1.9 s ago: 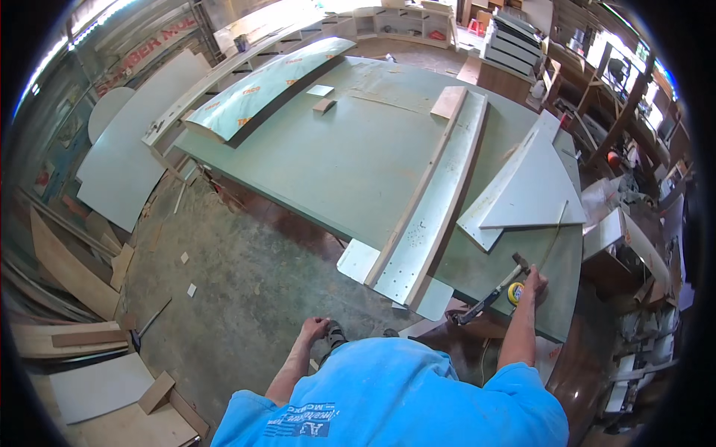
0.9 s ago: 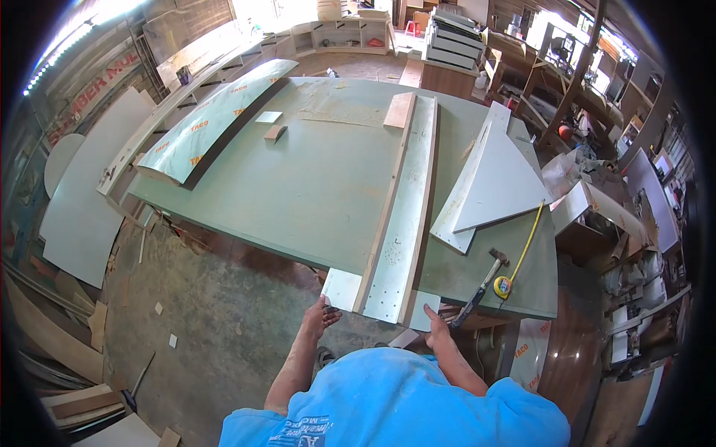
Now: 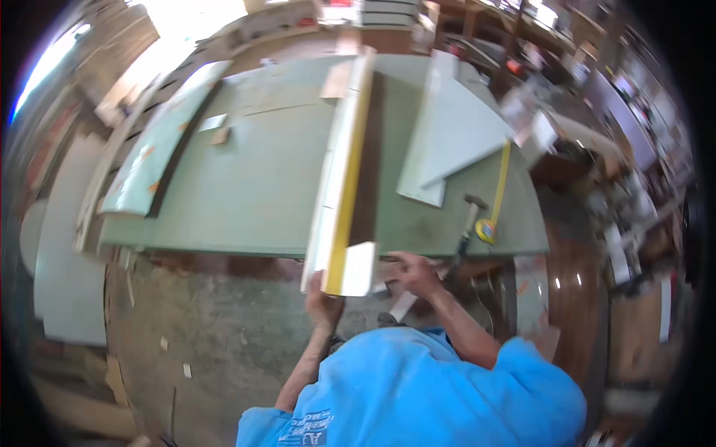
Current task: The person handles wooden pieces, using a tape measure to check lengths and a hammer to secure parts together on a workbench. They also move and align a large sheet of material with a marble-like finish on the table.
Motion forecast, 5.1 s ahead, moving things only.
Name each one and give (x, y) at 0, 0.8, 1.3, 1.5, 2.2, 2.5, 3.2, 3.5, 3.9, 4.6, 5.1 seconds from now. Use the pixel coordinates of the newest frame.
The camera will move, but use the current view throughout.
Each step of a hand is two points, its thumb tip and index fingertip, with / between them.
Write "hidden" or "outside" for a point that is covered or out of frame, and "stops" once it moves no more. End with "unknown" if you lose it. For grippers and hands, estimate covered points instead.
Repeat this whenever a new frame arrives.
long wooden channel jig with T-shaped end: (341, 184) (315, 164) (260, 178) (255, 178) (250, 177) (249, 177) (239, 187) (241, 189) (240, 191) (237, 179) (232, 174)
hammer: (465, 235) (473, 228) (380, 185) (313, 210) (239, 216) (238, 220) (288, 173) (305, 120) (302, 121) (356, 169) (364, 174)
left hand: (339, 287)/(326, 270) (291, 284)/(286, 275) (169, 268)/(181, 264) (168, 262)/(176, 259) (165, 252)/(174, 250) (164, 252)/(172, 250) (150, 279)/(161, 274) (150, 306)/(160, 302) (152, 307)/(161, 304) (144, 309)/(146, 310) (150, 278)/(141, 269)
right hand: (390, 267)/(390, 258) (459, 239)/(463, 243) (369, 204)/(371, 208) (306, 225)/(311, 228) (236, 231)/(237, 216) (238, 228)/(238, 216) (282, 178)/(287, 169) (296, 124)/(302, 115) (299, 128)/(305, 122) (342, 162)/(342, 166) (287, 131)/(293, 144)

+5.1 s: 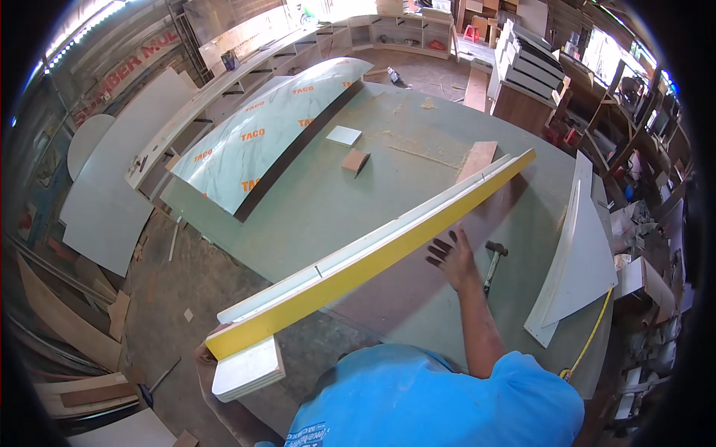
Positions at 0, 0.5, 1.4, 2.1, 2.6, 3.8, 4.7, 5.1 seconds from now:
long wooden channel jig with T-shaped end: (380, 251) (387, 260) (353, 249) (386, 274) (400, 266) (412, 243) stops
yellow and blue tape measure: (565, 374) (565, 374) (565, 374) (565, 374) (565, 374) (566, 375) (546, 360) (475, 344)
left hand: (241, 359)/(225, 335) (262, 368)/(246, 348) (255, 351)/(270, 345) (334, 382)/(344, 389) (305, 337)/(317, 347) (277, 376)/(264, 379) (249, 325)/(245, 329) (236, 291)/(235, 294)
right hand: (462, 227)/(450, 231) (427, 227)/(432, 225) (387, 233)/(385, 235) (361, 400)/(357, 399) (406, 371)/(402, 372) (554, 375)/(575, 378) (530, 370)/(536, 368) (461, 360)/(464, 355)

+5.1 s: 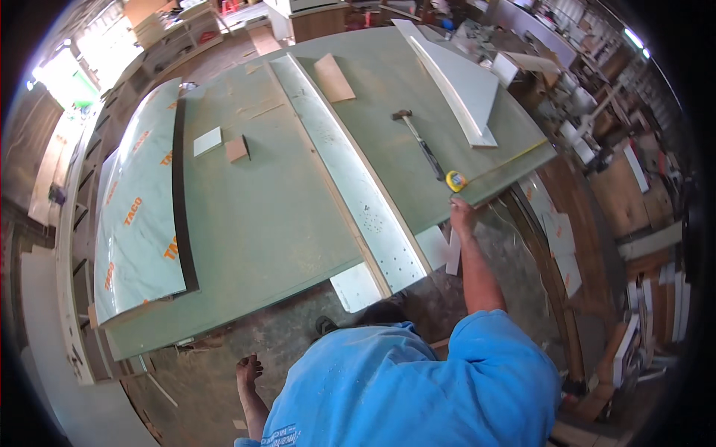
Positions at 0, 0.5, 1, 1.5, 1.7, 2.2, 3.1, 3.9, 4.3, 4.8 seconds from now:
yellow and blue tape measure: (455, 181) (447, 194) (473, 199) (480, 213) (388, 223) (196, 215) (159, 215) (154, 211) (156, 211) (174, 219)
small white square offcut: (207, 141) (207, 141) (207, 141) (207, 141) (207, 141) (207, 141) (207, 141) (233, 218) (335, 82) (357, 67)
small brown wood block: (236, 149) (236, 149) (236, 149) (236, 149) (236, 149) (236, 149) (225, 152) (240, 203) (366, 85) (405, 64)
left hand: (254, 353)/(255, 358) (256, 320)/(258, 331) (246, 293)/(251, 303) (235, 252)/(242, 259) (252, 238)/(257, 248) (246, 207)/(258, 211) (201, 237)/(211, 237) (194, 232)/(204, 235) (198, 219)/(205, 232) (220, 225)/(226, 243)
right hand: (456, 204)/(454, 200) (445, 186)/(474, 188) (486, 189)/(482, 191) (489, 209)/(500, 205) (405, 230)/(434, 215) (238, 229)/(246, 212) (219, 162)/(209, 139) (221, 193)/(229, 188) (319, 114)/(321, 117) (250, 171)/(250, 177)

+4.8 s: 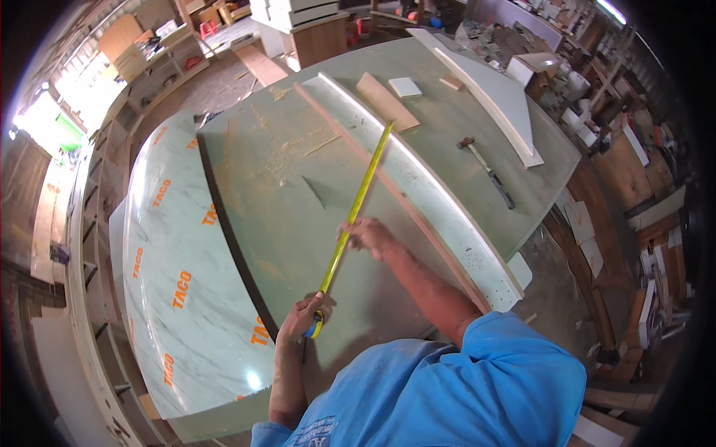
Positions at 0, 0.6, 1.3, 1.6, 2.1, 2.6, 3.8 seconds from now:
long wooden channel jig with T-shaped end: (412, 184) (412, 183) (405, 185) (397, 188) (390, 197) (389, 197) (410, 228)
yellow and blue tape measure: (313, 324) (286, 287) (268, 261) (261, 258) (257, 263) hidden (308, 311)
left hand: (323, 295)/(330, 312) (297, 258)/(296, 274) (283, 239)/(280, 253) (274, 239)/(271, 251) (269, 243)/(266, 255) unknown
right hand: (342, 225)/(339, 231) (406, 210)/(409, 209) (460, 225)/(465, 219) (455, 231)/(459, 223) (449, 237)/(455, 228) (449, 236)/(455, 228) (531, 318)/(526, 319)

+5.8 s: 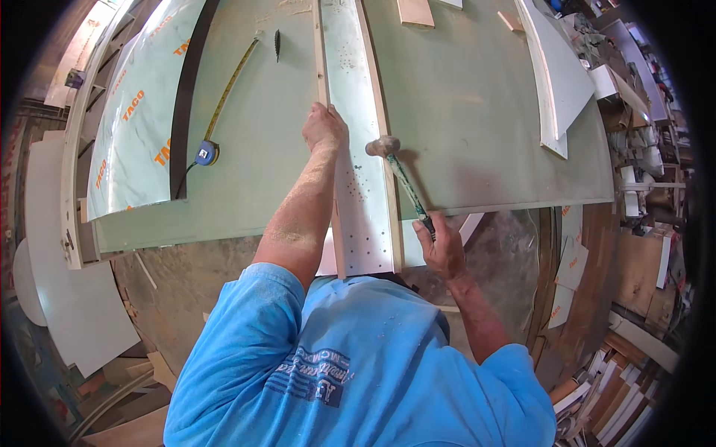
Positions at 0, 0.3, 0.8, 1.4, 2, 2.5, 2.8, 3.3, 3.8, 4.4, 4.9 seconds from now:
hammer: (412, 196) (398, 208) (413, 122) (391, 128) (393, 38) (371, 18) (402, 61) (446, 122) stops
yellow and blue tape measure: (207, 153) (207, 153) (207, 153) (207, 153) (207, 153) (207, 153) (207, 153) (207, 153) (207, 153) (207, 153) (213, 167)
long white laminated board: (543, 73) (543, 73) (543, 73) (543, 73) (543, 73) (543, 73) (543, 73) (543, 73) (544, 49) (541, 91) (110, 227)
left hand: (330, 108)/(320, 115) (332, 110)/(323, 115) (331, 110)/(323, 116) (331, 110)/(322, 116) (360, 74)/(322, 62) (351, 61)/(321, 52) (342, 74)/(313, 64) (346, 67)/(314, 58) (351, 74)/(318, 59) (248, 133)/(221, 124) (220, 165)/(207, 156)
right hand: (418, 224)/(427, 220) (405, 229)/(416, 226) (414, 150)/(423, 153) (402, 149)/(414, 145) (396, 53)/(407, 59) (371, 25)/(384, 31) (403, 70)/(409, 80) (527, 146)/(551, 152) (534, 142)/(561, 139) (489, 228)/(487, 214) (406, 296)/(405, 278)

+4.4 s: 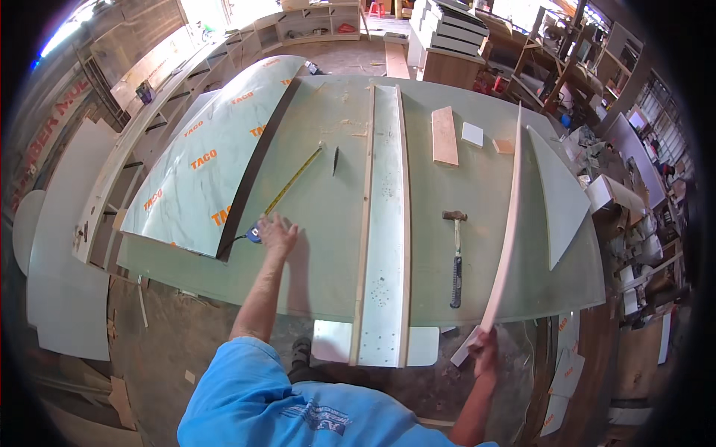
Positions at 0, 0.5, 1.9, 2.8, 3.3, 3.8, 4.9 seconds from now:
yellow and blue tape measure: (255, 234) (259, 246) (163, 257) stops
long white laminated board: (511, 223) (450, 254) (446, 263) (420, 227) (422, 287) (403, 321) (343, 241)
left hand: (295, 228)/(275, 213) (267, 247)/(257, 235) (222, 191)/(220, 187) (318, 138)/(318, 136) (441, 279)/(433, 264) (398, 305)/(405, 300) (325, 220)/(322, 233)
right hand: (483, 335)/(483, 325) (409, 381)/(408, 370) (395, 385)/(407, 375) (331, 405)/(366, 396) (311, 425)/(337, 413) outside (340, 375)/(350, 376)

